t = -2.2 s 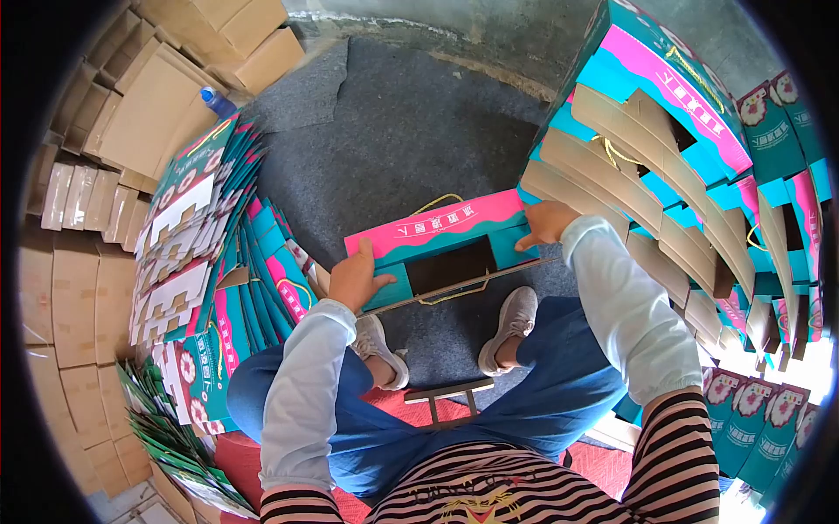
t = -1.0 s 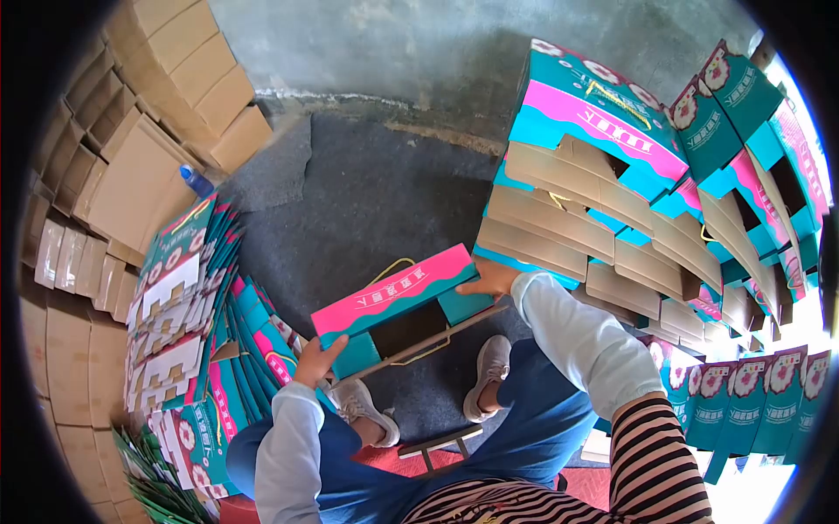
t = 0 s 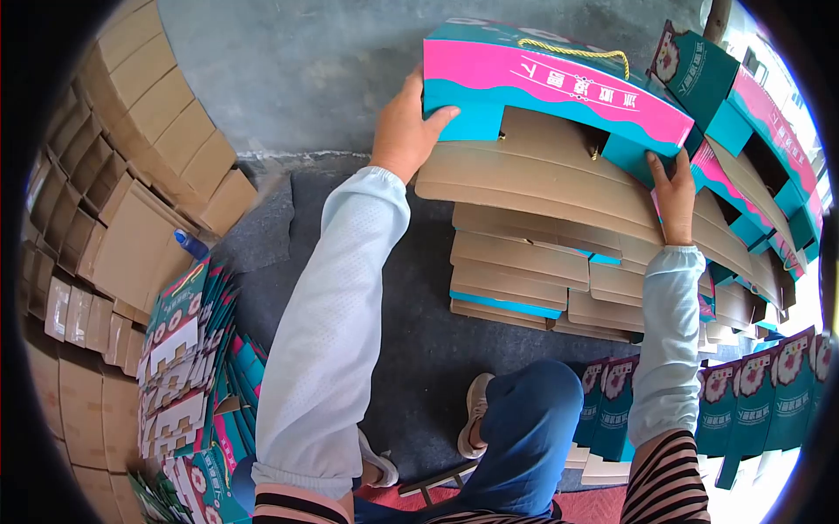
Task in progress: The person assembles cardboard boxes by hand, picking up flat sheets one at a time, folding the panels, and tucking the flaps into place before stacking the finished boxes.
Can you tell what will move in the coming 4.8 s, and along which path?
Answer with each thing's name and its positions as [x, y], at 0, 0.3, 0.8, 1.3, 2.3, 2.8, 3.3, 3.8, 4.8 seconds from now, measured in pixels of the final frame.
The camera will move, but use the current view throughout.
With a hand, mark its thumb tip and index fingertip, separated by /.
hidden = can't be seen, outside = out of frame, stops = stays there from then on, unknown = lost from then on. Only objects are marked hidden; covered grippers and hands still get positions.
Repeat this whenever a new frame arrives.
teal and pink cardboard box: [557, 111] [557, 110] [698, 158] stops
stack of assembled teal boxes: [524, 255] [524, 255] [524, 255] [524, 255] [523, 239] [497, 207] [521, 210] [561, 225] [613, 260]
left hand: [453, 109]/[429, 70] [474, 102]/[450, 66] [459, 125]/[433, 84] [333, 424]/[331, 394] [337, 425]/[344, 394] [428, 216]/[433, 217] [460, 206]/[463, 222] [506, 211]/[503, 227] [459, 291]/[449, 283]
right hand: [648, 153]/[665, 147] [654, 159]/[673, 150] [666, 221]/[668, 205] [495, 357]/[494, 339] [406, 285]/[409, 278] [443, 238]/[452, 239] [464, 246]/[470, 247] [506, 263]/[509, 263] [546, 269]/[545, 273]

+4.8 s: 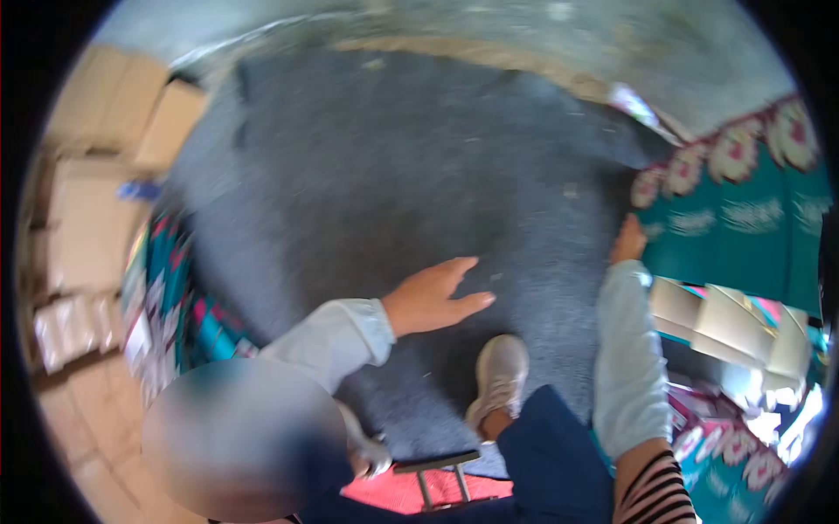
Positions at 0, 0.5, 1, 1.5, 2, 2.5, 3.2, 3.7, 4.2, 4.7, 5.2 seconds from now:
stack of assembled teal boxes: [714, 249] [743, 248] stops
teal and pink cardboard box: [139, 288] [139, 288] [141, 291] [158, 283] [262, 348] [298, 309] [307, 303] [271, 282] [362, 344] [363, 361] [385, 354]
left hand: [488, 302]/[471, 260] [239, 474]/[231, 465] [160, 383]/[142, 379] [156, 350]/[152, 347] outside [177, 473]/[149, 455] [161, 494]/[154, 472] [155, 505]/[153, 484] outside outside/[275, 501] outside/[245, 516]
right hand: [618, 214]/[615, 216] [281, 327]/[282, 300] outside [370, 517]/[342, 490] [230, 523]/[186, 510] outside unknown

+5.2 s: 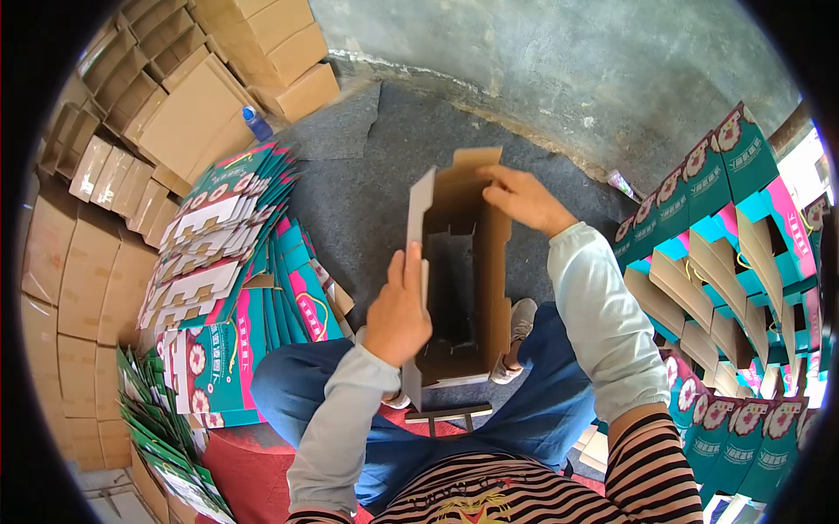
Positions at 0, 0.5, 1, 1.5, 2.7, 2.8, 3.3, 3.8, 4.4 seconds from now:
teal and pink cardboard box: [456, 275] [460, 269] [472, 278] [481, 283] [472, 284] [477, 283] [454, 261] [434, 248] [440, 252]
left hand: [417, 304]/[409, 245] [444, 272]/[439, 222] [442, 278]/[444, 223] [461, 303]/[463, 252] [508, 362]/[493, 334] [508, 361]/[497, 334] [434, 335]/[428, 314] [435, 308]/[414, 277] [442, 315]/[425, 287]
right hand: [489, 192]/[480, 176] [493, 210]/[482, 197] [492, 357]/[491, 342] [494, 355]/[496, 339] [478, 229]/[472, 188] [481, 229]/[480, 189] [517, 221]/[521, 216] [490, 248]/[480, 206] [489, 274]/[471, 235]

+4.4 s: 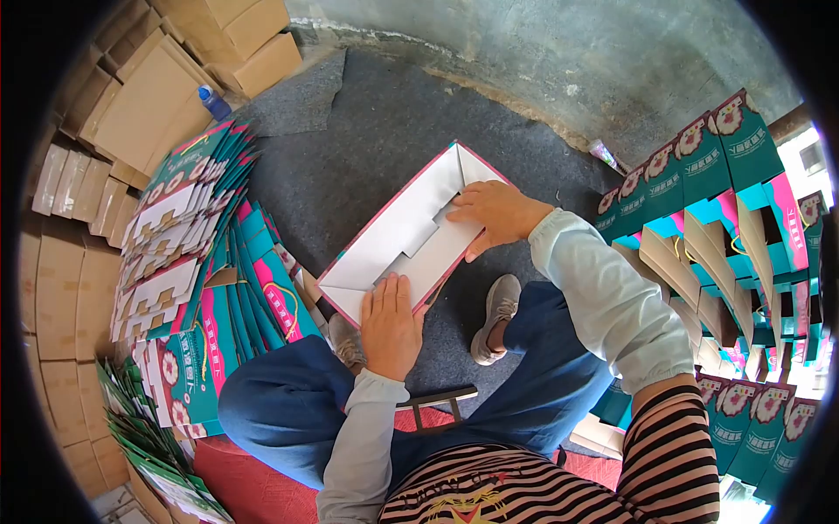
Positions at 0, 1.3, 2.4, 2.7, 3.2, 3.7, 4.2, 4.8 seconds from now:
teal and pink cardboard box: [417, 236] [391, 192] [441, 272] [435, 274] [438, 278] [425, 283] [421, 289] [420, 290]
left hand: [423, 308]/[402, 277] [294, 308]/[311, 284] [358, 288]/[351, 294] [356, 287]/[348, 290] [381, 307]/[365, 303] [340, 331]/[336, 311] [349, 311]/[348, 312] [354, 312]/[354, 310]
right hand: [474, 258]/[451, 214] [520, 154]/[502, 168] [490, 229]/[506, 231] [492, 232]/[502, 229] [496, 237]/[484, 205] [477, 258]/[465, 218] stops

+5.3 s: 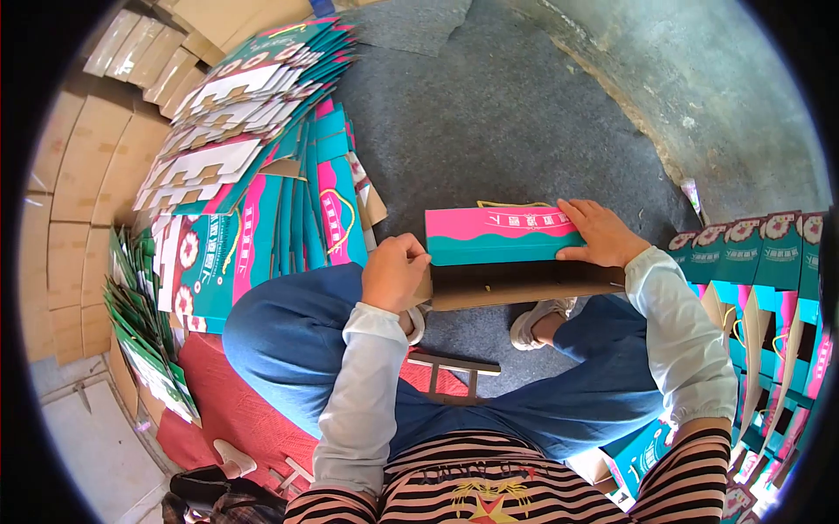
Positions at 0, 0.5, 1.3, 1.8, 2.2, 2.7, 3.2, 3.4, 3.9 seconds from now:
teal and pink cardboard box: [511, 253] [506, 248] [510, 249] [519, 250] [520, 248] [535, 249] [529, 248] [522, 251] [516, 250]
left hand: [427, 258]/[418, 259] [452, 263]/[431, 254] [447, 255]/[420, 256] [443, 254]/[421, 251] [441, 254]/[420, 250] [437, 253]/[414, 256] [441, 260]/[418, 262] [429, 264]/[413, 266] [440, 303]/[419, 251]
right hand: [561, 257]/[564, 200] [555, 247]/[558, 208] [553, 247]/[558, 207] [602, 257]/[599, 254] [589, 264]/[609, 256] [617, 252]/[630, 250] [665, 327]/[666, 323] [662, 297]/[662, 298] [607, 289]/[601, 285]

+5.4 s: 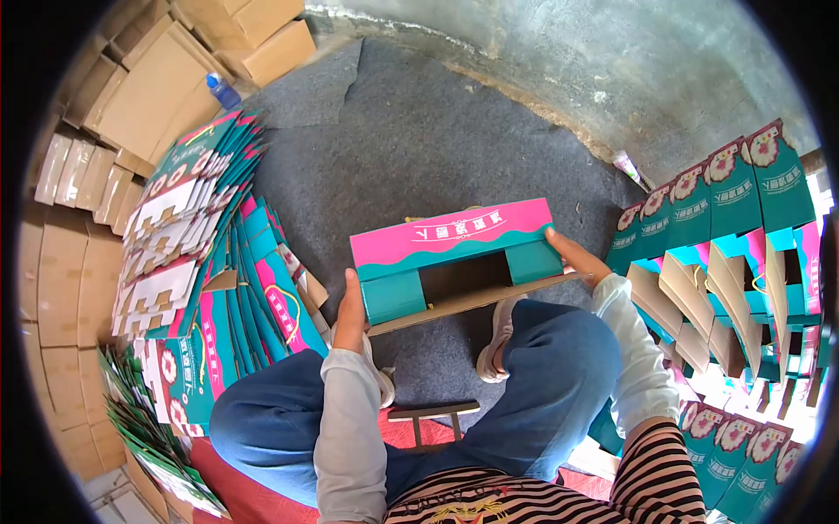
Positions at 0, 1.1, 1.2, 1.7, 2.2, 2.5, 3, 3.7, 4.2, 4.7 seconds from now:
teal and pink cardboard box: [456, 262] [562, 232] [555, 231] [579, 207] stops
teal and pink cardboard box: [181, 173] [181, 173] [181, 173] [181, 173] [181, 173] [181, 173] [181, 173] [185, 178] [272, 203] [394, 210]
left hand: [346, 267]/[376, 271] [498, 209]/[496, 216] [493, 208]/[495, 216] [523, 186]/[522, 190] [539, 186]/[522, 175] [380, 212]/[367, 202] [187, 235]/[180, 240] [191, 197]/[191, 198] [260, 287]/[251, 270] [301, 330]/[280, 293]
right hand: [550, 230]/[538, 238] [608, 285]/[612, 272] [602, 285]/[608, 272] [604, 270]/[609, 269] [603, 284]/[602, 282] [586, 289]/[601, 272] [569, 265]/[565, 253] [503, 278]/[497, 252] [275, 263]/[242, 221] [472, 307]/[476, 283]

